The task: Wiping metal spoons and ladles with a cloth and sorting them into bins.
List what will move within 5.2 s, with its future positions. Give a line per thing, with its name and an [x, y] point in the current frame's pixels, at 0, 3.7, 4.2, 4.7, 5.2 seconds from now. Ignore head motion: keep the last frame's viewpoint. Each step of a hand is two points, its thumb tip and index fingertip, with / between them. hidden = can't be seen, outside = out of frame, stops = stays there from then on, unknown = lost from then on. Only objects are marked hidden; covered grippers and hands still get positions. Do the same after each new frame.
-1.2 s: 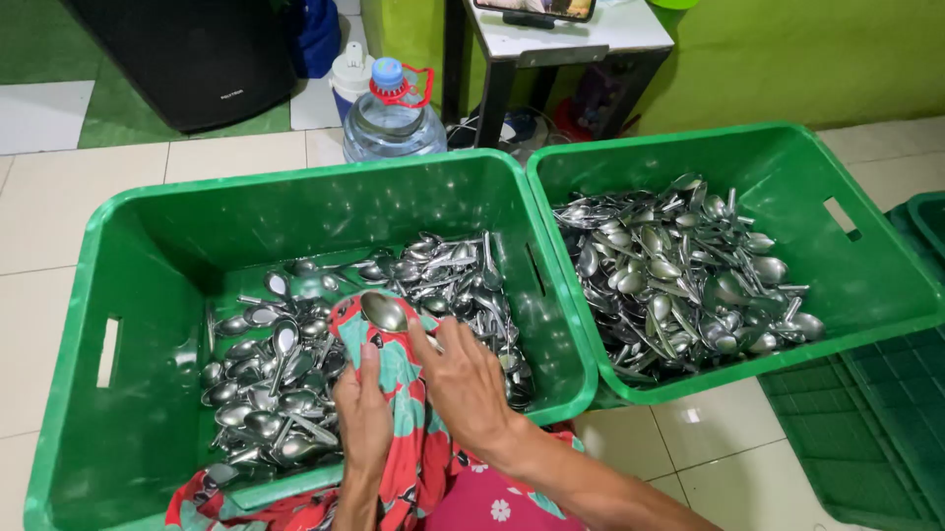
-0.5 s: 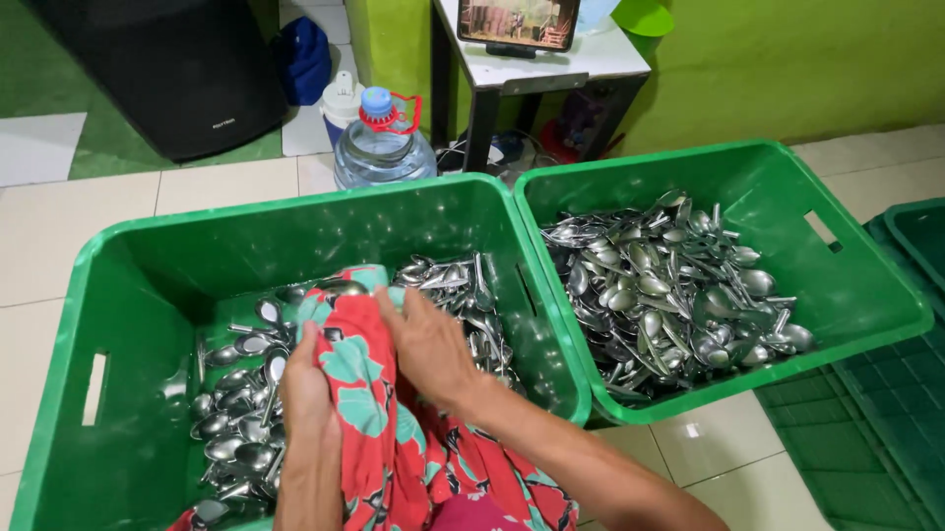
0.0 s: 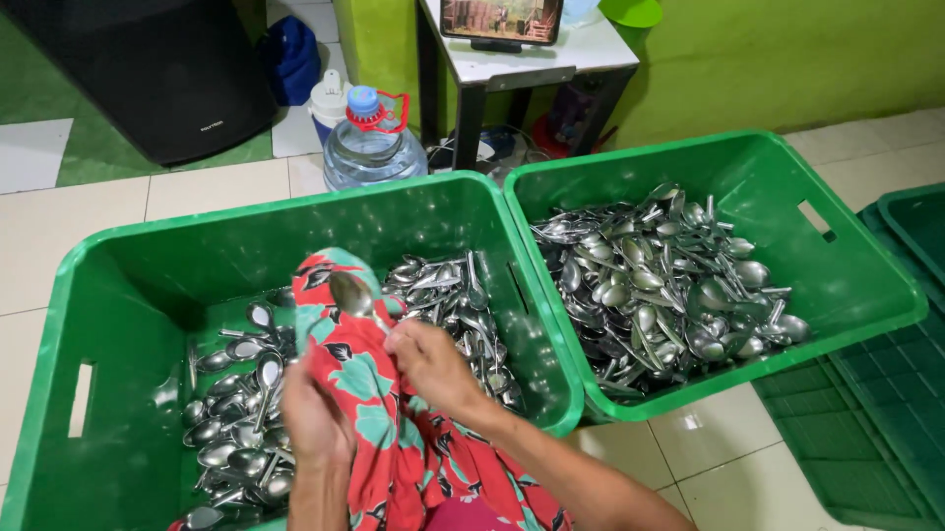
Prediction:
red floral cloth: [376, 398] [379, 469] [378, 462] [387, 423] [305, 452]
right hand: [394, 337]/[390, 358] [355, 377]/[368, 387] [361, 376]/[369, 381] [346, 328]/[364, 349] [444, 297]/[444, 300]

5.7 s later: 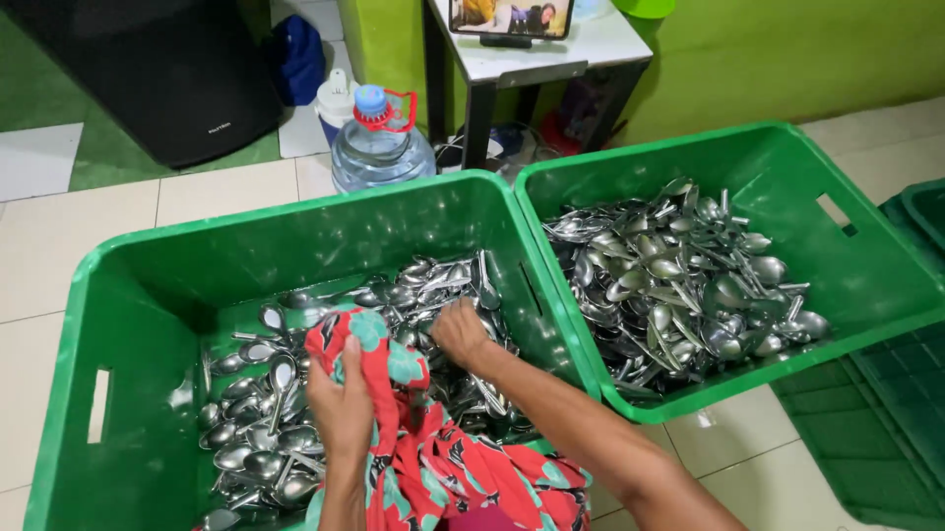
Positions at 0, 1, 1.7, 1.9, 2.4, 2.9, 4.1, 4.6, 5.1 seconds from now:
red floral cloth: [406, 435] [405, 448] [407, 447] [406, 442] [404, 438] [406, 442] [388, 428] [403, 454] [409, 455]
metal spoon: hidden [417, 291] [379, 333] [397, 328] [383, 316] [382, 318] [373, 315] [375, 311] [389, 313]
left hand: [344, 341]/[326, 344] [362, 339]/[360, 325] [345, 336]/[343, 338] [335, 349]/[337, 337] [333, 352]/[344, 343] [357, 358]/[368, 366] [323, 348]/[339, 336] [359, 344]/[379, 333] [363, 355]/[369, 344]
right hand: [450, 335]/[454, 328] [375, 357]/[375, 356] [404, 331]/[408, 353] [411, 327]/[427, 349] [423, 345]/[396, 324] [420, 355]/[399, 326] [418, 358]/[391, 328] [403, 364]/[384, 333] [397, 326]/[393, 309]

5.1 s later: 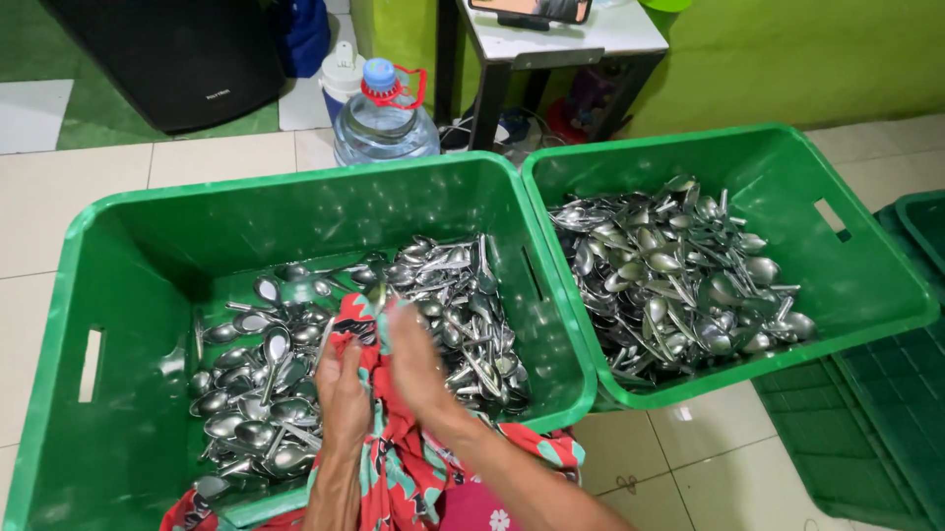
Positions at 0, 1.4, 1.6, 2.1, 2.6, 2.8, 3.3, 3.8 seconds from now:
metal spoon: [384, 298] [459, 282] [376, 292] [415, 301] [358, 332] [365, 317] [401, 351] [387, 349]
left hand: [353, 340]/[359, 330] [365, 345]/[374, 342] [340, 332]/[358, 314] [323, 334]/[343, 336] [319, 341]/[340, 326] [327, 343]/[338, 352] [341, 343]/[344, 337] [350, 339]/[355, 330]
right hand: [392, 311]/[388, 295] [447, 209]/[435, 236] [397, 319]/[367, 284] [429, 312]/[420, 295] [400, 373]/[370, 327] [403, 347]/[376, 309] [387, 317]/[384, 321] [377, 317]/[376, 304]

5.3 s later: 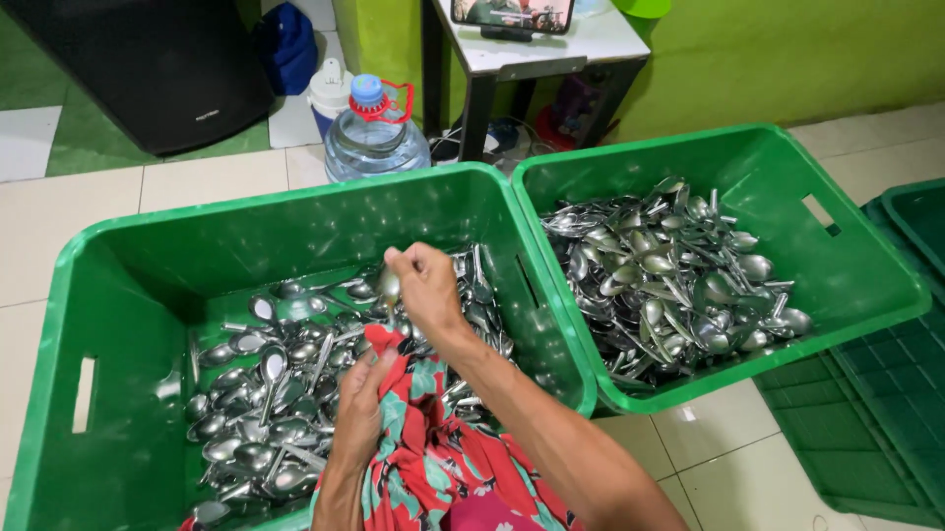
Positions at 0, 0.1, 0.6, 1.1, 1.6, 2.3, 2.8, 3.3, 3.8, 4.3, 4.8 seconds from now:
red floral cloth: [428, 457] [427, 453] [399, 464] [430, 452] [311, 420] [362, 422] [408, 423] [392, 445] [397, 452] [392, 455] [402, 435]
metal spoon: [391, 302] [396, 295] [348, 294] [448, 234] [451, 493] hidden hidden [356, 322] [359, 344] [353, 353] [391, 292]
left hand: [393, 350]/[408, 332] [398, 353]/[400, 334] [355, 360]/[364, 339] [378, 358]/[397, 335] [246, 342]/[243, 305] [289, 310]/[312, 310] [331, 306]/[353, 318] [324, 319]/[330, 301] [348, 317]/[328, 316] [292, 317]/[319, 359] [364, 313]/[362, 344]
right hand: [391, 248]/[394, 274] [398, 239]/[402, 268] [366, 343]/[350, 342] [432, 218]/[415, 247] [354, 402]/[380, 476] [451, 482]/[464, 494] [502, 350]/[494, 357] [396, 359]/[369, 331] [376, 352]/[380, 366] [371, 359]/[372, 379] [385, 285]/[391, 305]

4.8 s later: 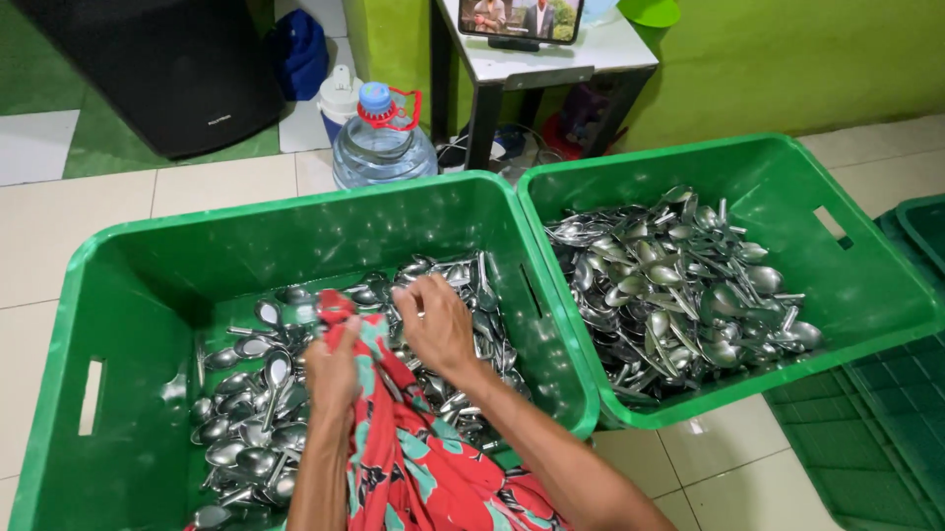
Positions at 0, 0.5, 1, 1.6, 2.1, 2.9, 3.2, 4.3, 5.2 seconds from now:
red floral cloth: [406, 450] [410, 450] [418, 447] [413, 439] [389, 437] [405, 443] [391, 438] [381, 434] [380, 435]
metal spoon: [396, 307] [410, 310] [452, 264] [407, 291] [355, 328] [363, 304] [349, 314] [435, 259] hidden
left hand: [369, 326]/[367, 357] [409, 343]/[385, 368] [387, 336]/[382, 380] [390, 341]/[372, 374] [313, 340]/[336, 335] [351, 337]/[329, 316] [318, 339]/[309, 321] [305, 350]/[297, 331] [307, 348]/[302, 330]
right hand: [389, 300]/[396, 320] [410, 274]/[405, 298] [433, 277]/[416, 289] [384, 303]/[401, 323] [369, 331]/[384, 341] [393, 320]/[366, 304] [376, 324]/[371, 320] [448, 285]/[433, 285] [458, 351]/[457, 351]

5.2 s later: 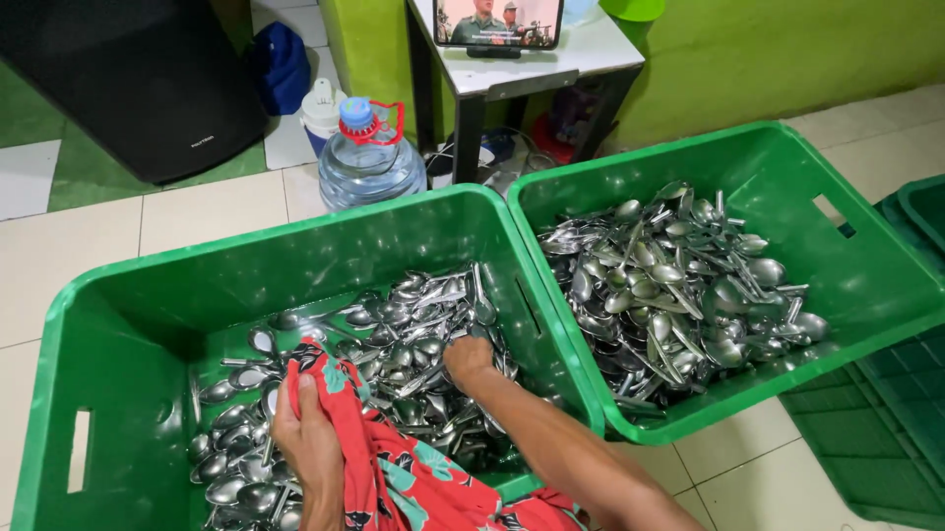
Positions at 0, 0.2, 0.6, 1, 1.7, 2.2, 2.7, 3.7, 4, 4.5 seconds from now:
metal spoon: hidden hidden hidden [456, 302] [395, 270] [374, 313] [324, 378] [328, 370] [363, 336] [337, 366]
left hand: [303, 381]/[297, 361] [302, 381]/[294, 362] [304, 378]/[294, 358] [303, 372]/[296, 354] [302, 377]/[295, 357] [300, 375]/[288, 386] [286, 400]/[297, 398] [283, 380]/[273, 375] [276, 377]/[297, 382] [272, 382]/[290, 381]
right hand: [461, 364]/[460, 364] [461, 372]/[471, 370] [459, 340]/[457, 350] [463, 307]/[453, 310] [424, 308]/[422, 314] [404, 344]/[386, 325] [385, 390]/[349, 373] [376, 394]/[351, 373] [395, 349]/[393, 365] [377, 370]/[361, 361]

